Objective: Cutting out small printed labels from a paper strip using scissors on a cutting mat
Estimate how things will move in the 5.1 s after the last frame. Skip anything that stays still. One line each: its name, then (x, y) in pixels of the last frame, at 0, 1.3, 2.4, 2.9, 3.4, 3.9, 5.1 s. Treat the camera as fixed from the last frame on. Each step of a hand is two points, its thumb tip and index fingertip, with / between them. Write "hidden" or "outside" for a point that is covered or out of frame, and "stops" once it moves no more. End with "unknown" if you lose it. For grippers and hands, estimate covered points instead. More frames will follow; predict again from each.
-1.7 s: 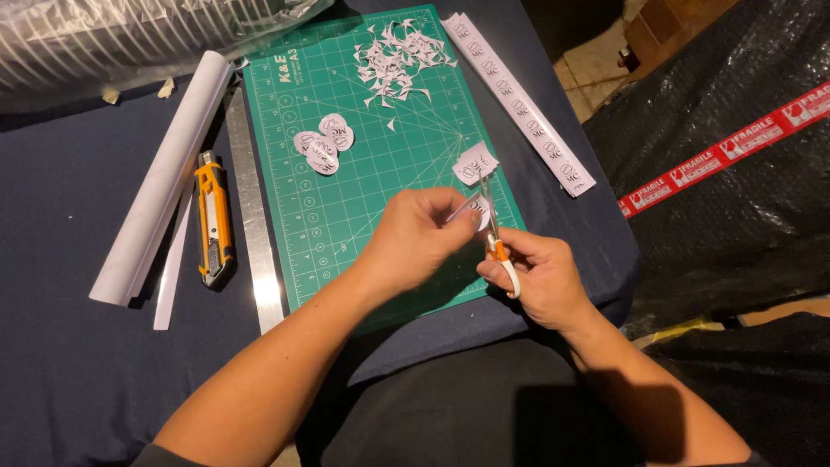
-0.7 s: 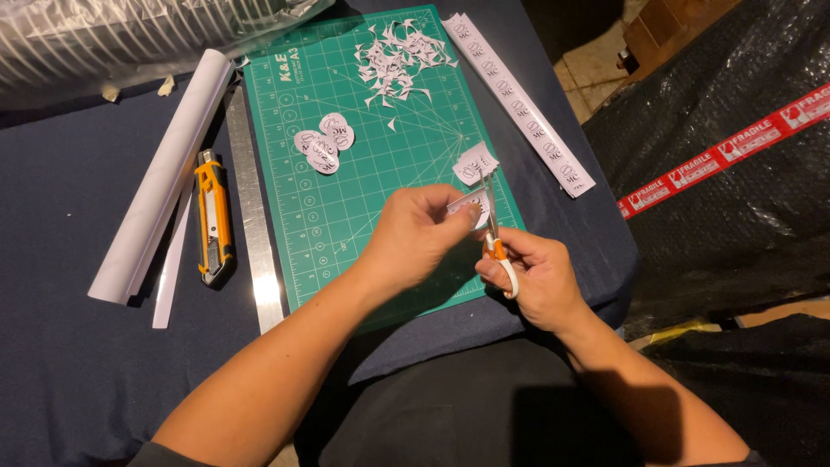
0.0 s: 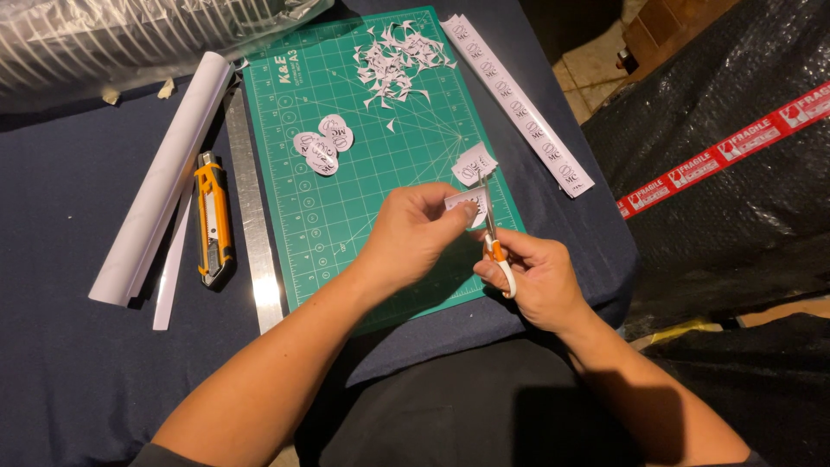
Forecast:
left hand: (473, 210)/(477, 216) (469, 213)/(475, 222) (481, 216)/(480, 235) (481, 215)/(481, 234) (478, 212)/(479, 229) (477, 206)/(478, 223) (479, 215)/(473, 237)

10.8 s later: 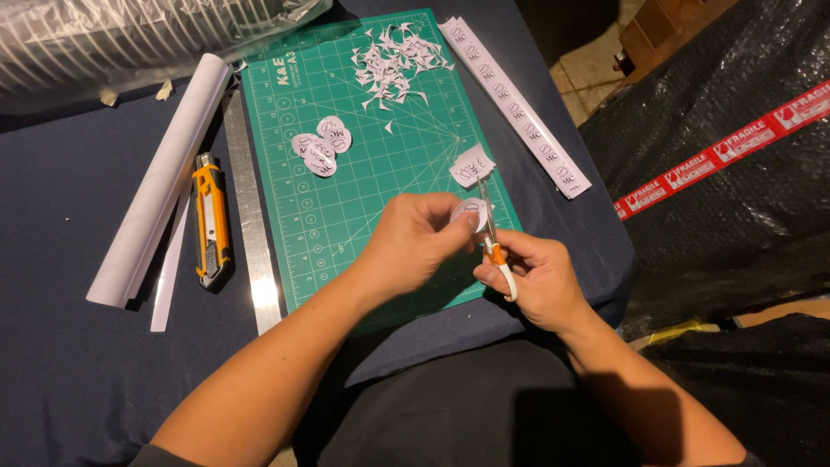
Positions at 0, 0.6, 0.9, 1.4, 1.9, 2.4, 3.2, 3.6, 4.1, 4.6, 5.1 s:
orange and white scissors: (495, 249) (492, 250) (492, 253) (492, 253) (491, 258) (493, 264) (495, 270) (499, 263) (531, 229) (527, 229) (541, 219)
round-trimmed printed label: (472, 214) (469, 214) (466, 219) (464, 220) (463, 227) (460, 234) (457, 242) (459, 246) (437, 191) (400, 171) (365, 151)
left hand: (474, 218)/(475, 235) (473, 222)/(470, 239) (469, 227)/(464, 247) (468, 230)/(461, 247) (465, 238)/(459, 255) (464, 248)/(456, 261) (461, 255)/(452, 267) (460, 259)/(450, 271) (440, 199)/(435, 201) (399, 58)/(407, 76) (383, 161)/(372, 154)
right hand: (476, 270)/(477, 241) (474, 271)/(472, 241) (476, 277)/(473, 245) (475, 277)/(474, 243) (476, 281)/(471, 248) (478, 286)/(472, 257) (482, 297)/(475, 263) (488, 290)/(482, 257) (508, 245)/(507, 219) (508, 247)/(506, 220) (522, 229)/(523, 204)

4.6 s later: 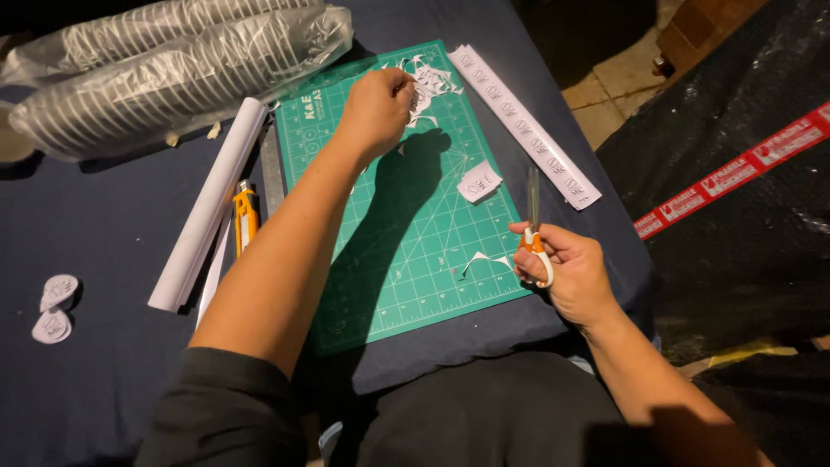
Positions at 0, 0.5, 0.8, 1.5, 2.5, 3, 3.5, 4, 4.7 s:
orange and white scissors: (533, 237) (547, 227) (549, 228) (578, 221) (663, 222) (674, 195) (658, 194) (634, 183) (615, 178)
round-trimmed printed label: (411, 186) (380, 169) (359, 158) stops
curved paper offcut: (484, 258) (484, 258) (424, 211) (325, 133) (312, 132) stops
left hand: (406, 85)/(415, 100) (394, 177)/(384, 172) (462, 285)/(453, 282) (302, 120)/(309, 91) (545, 138)/(535, 142) (581, 209)/(556, 162) (560, 189)/(551, 178) (564, 197)/(552, 187) (554, 208)/(549, 199)
right hand: (515, 255)/(513, 229) (526, 237)/(529, 214) (527, 238)/(532, 214) (553, 230)/(562, 206) (644, 221)/(642, 205) (649, 192)/(662, 179) (631, 192)/(649, 179) (605, 188)/(624, 171) (587, 192)/(602, 171)

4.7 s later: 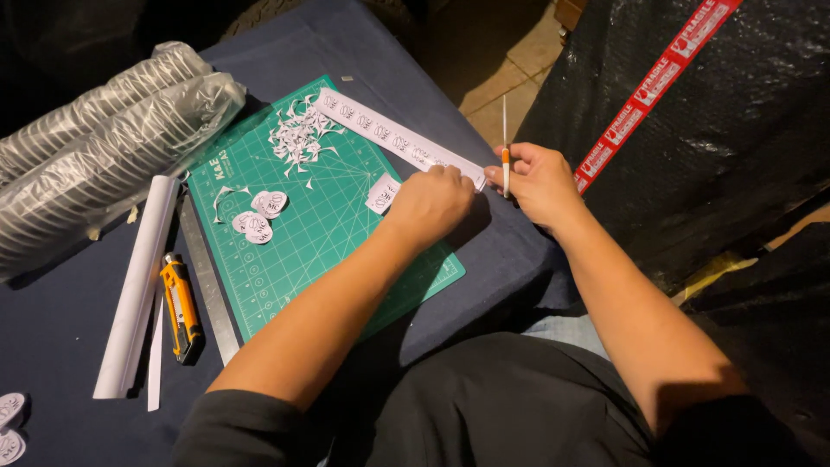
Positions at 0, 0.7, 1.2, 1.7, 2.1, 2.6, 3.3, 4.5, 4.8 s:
orange and white scissors: (506, 156) (507, 152) (519, 145) (464, 207) (442, 206) (414, 273) (407, 273) stops
printed label strip: (402, 141) (404, 141) (388, 95) (322, 214) (309, 268) (287, 276) stops
left hand: (464, 197)/(456, 190) (450, 189)/(445, 186) (483, 197)/(478, 185) (381, 223)/(367, 217) (360, 236)/(356, 242) (335, 236)/(335, 252) (337, 234)/(344, 252) stops
right hand: (485, 175)/(495, 152) (487, 170)/(498, 148) (478, 159)/(491, 134) (437, 236)/(444, 198) (419, 225)/(423, 195) (401, 297)/(397, 270) (396, 297)/(393, 270) stops

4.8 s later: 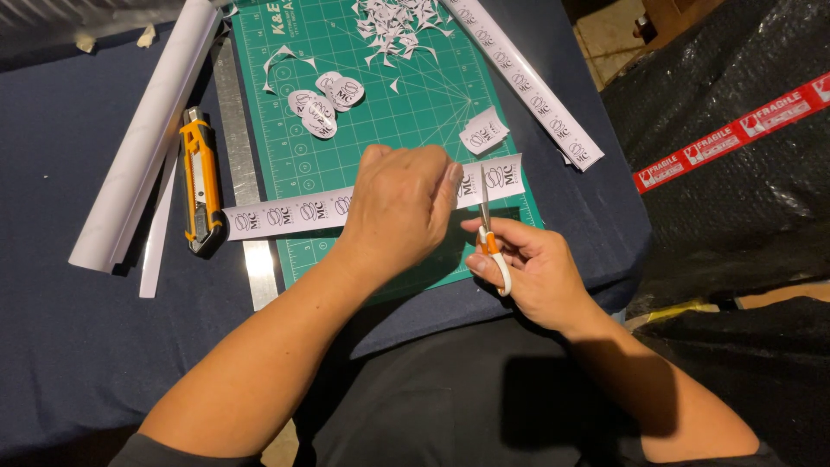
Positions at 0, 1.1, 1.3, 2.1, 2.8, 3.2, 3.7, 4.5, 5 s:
orange and white scissors: (488, 237) (486, 237) (486, 237) (543, 178) (492, 240) (494, 237) (492, 234) (520, 204) (533, 217)
printed label strip: (373, 202) (373, 205) (371, 206) (382, 205) (398, 195) (399, 195) (397, 194) (386, 205) (410, 187)
left hand: (455, 165)/(446, 188) (453, 165)/(445, 193) (453, 166)/(443, 192) (466, 181)/(461, 186) (455, 170)/(443, 192) (455, 171)/(446, 193) (452, 167)/(445, 192) (464, 188)/(452, 198) (450, 166)/(440, 183)
right hand: (470, 261)/(469, 228) (466, 259)/(468, 225) (465, 258)/(467, 225) (502, 193)/(519, 159) (468, 263)/(470, 229) (469, 257)/(470, 228) (469, 255)/(470, 228) (481, 222)/(494, 189) (502, 231)/(505, 206)

